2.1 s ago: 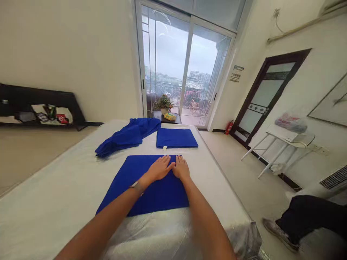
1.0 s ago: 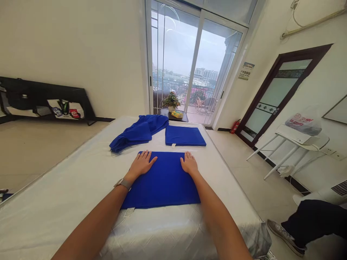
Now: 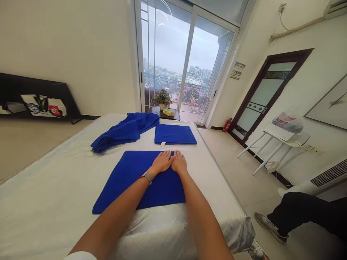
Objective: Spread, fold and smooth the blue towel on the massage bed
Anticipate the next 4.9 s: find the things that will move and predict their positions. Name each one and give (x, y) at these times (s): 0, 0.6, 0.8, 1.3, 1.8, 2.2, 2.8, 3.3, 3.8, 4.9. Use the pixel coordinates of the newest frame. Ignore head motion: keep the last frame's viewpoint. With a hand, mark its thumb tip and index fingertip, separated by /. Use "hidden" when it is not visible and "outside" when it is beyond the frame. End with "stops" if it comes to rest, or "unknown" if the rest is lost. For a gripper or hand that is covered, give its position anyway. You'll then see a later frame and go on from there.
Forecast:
left hand: (174, 159)/(174, 154) (140, 158)/(133, 151) (140, 159)/(133, 151) (176, 164)/(173, 156) (142, 170)/(140, 160) (134, 173)/(130, 162) (179, 180)/(177, 168) (134, 200)/(133, 180) (152, 197)/(152, 178) (127, 205)/(128, 185)
right hand: (173, 158)/(175, 151) (172, 157)/(175, 151) (172, 163)/(176, 156) (173, 165)/(176, 157) (172, 163)/(176, 156) (177, 169)/(180, 160) (176, 180)/(179, 169) (174, 183)/(177, 171) (171, 188)/(176, 176) (171, 188)/(175, 176)

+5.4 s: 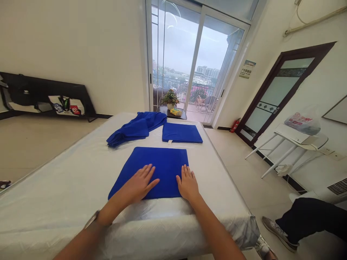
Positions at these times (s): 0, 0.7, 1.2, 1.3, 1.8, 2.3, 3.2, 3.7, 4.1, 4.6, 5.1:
left hand: (156, 184)/(158, 170) (142, 187)/(142, 171) (139, 192)/(139, 173) (143, 188)/(142, 170) (179, 173)/(179, 162) (140, 173)/(136, 162) (139, 174)/(136, 163) (184, 157)/(184, 151) (158, 154)/(153, 148) (144, 155)/(138, 148) (143, 154)/(136, 147)
right hand: (178, 175)/(183, 167) (177, 176)/(183, 167) (177, 167)/(183, 160) (177, 167)/(182, 161) (179, 169)/(182, 161) (178, 168)/(183, 160) (178, 154)/(183, 149) (179, 157)/(181, 150) (178, 154)/(183, 150) (179, 155)/(182, 147) (175, 183)/(180, 172)

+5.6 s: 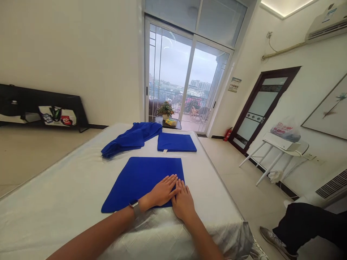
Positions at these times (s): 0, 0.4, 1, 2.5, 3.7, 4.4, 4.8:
blue towel: (151, 180) (151, 180) (152, 179) (152, 175) (153, 175) (152, 178) (159, 191)
left hand: (178, 191)/(181, 178) (136, 198)/(140, 182) (114, 207)/(117, 204) (114, 207)/(118, 203) (108, 208)/(114, 201) (103, 202)/(107, 194) (97, 161)/(102, 152)
right hand: (173, 192)/(177, 181) (171, 192)/(177, 181) (188, 203)/(184, 203) (187, 188)/(184, 183) (191, 186)/(189, 183) (195, 189)/(192, 188) (223, 175)/(224, 174)

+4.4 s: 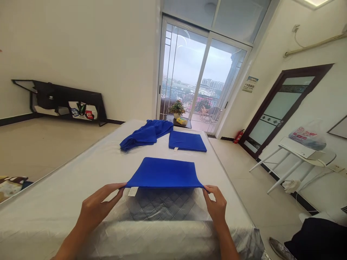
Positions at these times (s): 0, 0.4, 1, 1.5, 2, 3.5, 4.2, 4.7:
blue towel: (167, 173) (177, 184) outside (189, 197) (194, 118) (187, 138) (190, 135) (190, 138)
left hand: (123, 190)/(127, 184) (124, 153)/(128, 146) (71, 196)/(95, 173) (145, 154)/(149, 153) (174, 111)/(176, 109) (172, 139)/(174, 138) (170, 114)/(171, 112) (174, 113)/(174, 113)
right hand: (206, 189)/(203, 187) (239, 178)/(240, 177) outside (252, 178)/(248, 175) (218, 117)/(218, 116) (207, 148)/(205, 147) (226, 126)/(227, 123) (218, 124)/(217, 123)

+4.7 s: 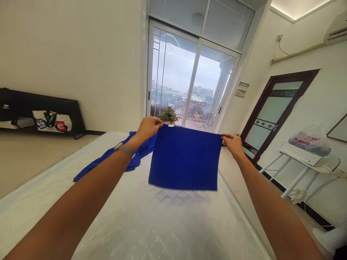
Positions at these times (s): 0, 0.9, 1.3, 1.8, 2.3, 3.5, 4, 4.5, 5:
blue towel: (100, 162) (100, 162) (100, 162) (100, 162) (100, 162) (100, 162) (100, 162) (89, 161) (77, 161)
left hand: (162, 125)/(162, 125) (160, 173)/(162, 173) (160, 174)/(163, 170) (161, 171)/(162, 170) (163, 171)/(164, 169) (163, 168)/(162, 172) (137, 159)/(138, 158) unknown
right hand: (222, 137)/(221, 135) (209, 173)/(207, 171) (193, 175)/(190, 168) (196, 172)/(194, 167) (197, 173)/(193, 168) (200, 169)/(200, 166) (169, 171)/(172, 162) (174, 167)/(175, 160) (189, 213)/(185, 205)

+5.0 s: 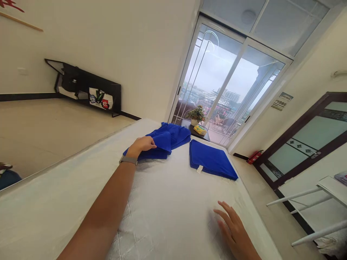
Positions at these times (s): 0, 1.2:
blue towel: (153, 144) outside
right hand: (219, 220)/(212, 210) outside

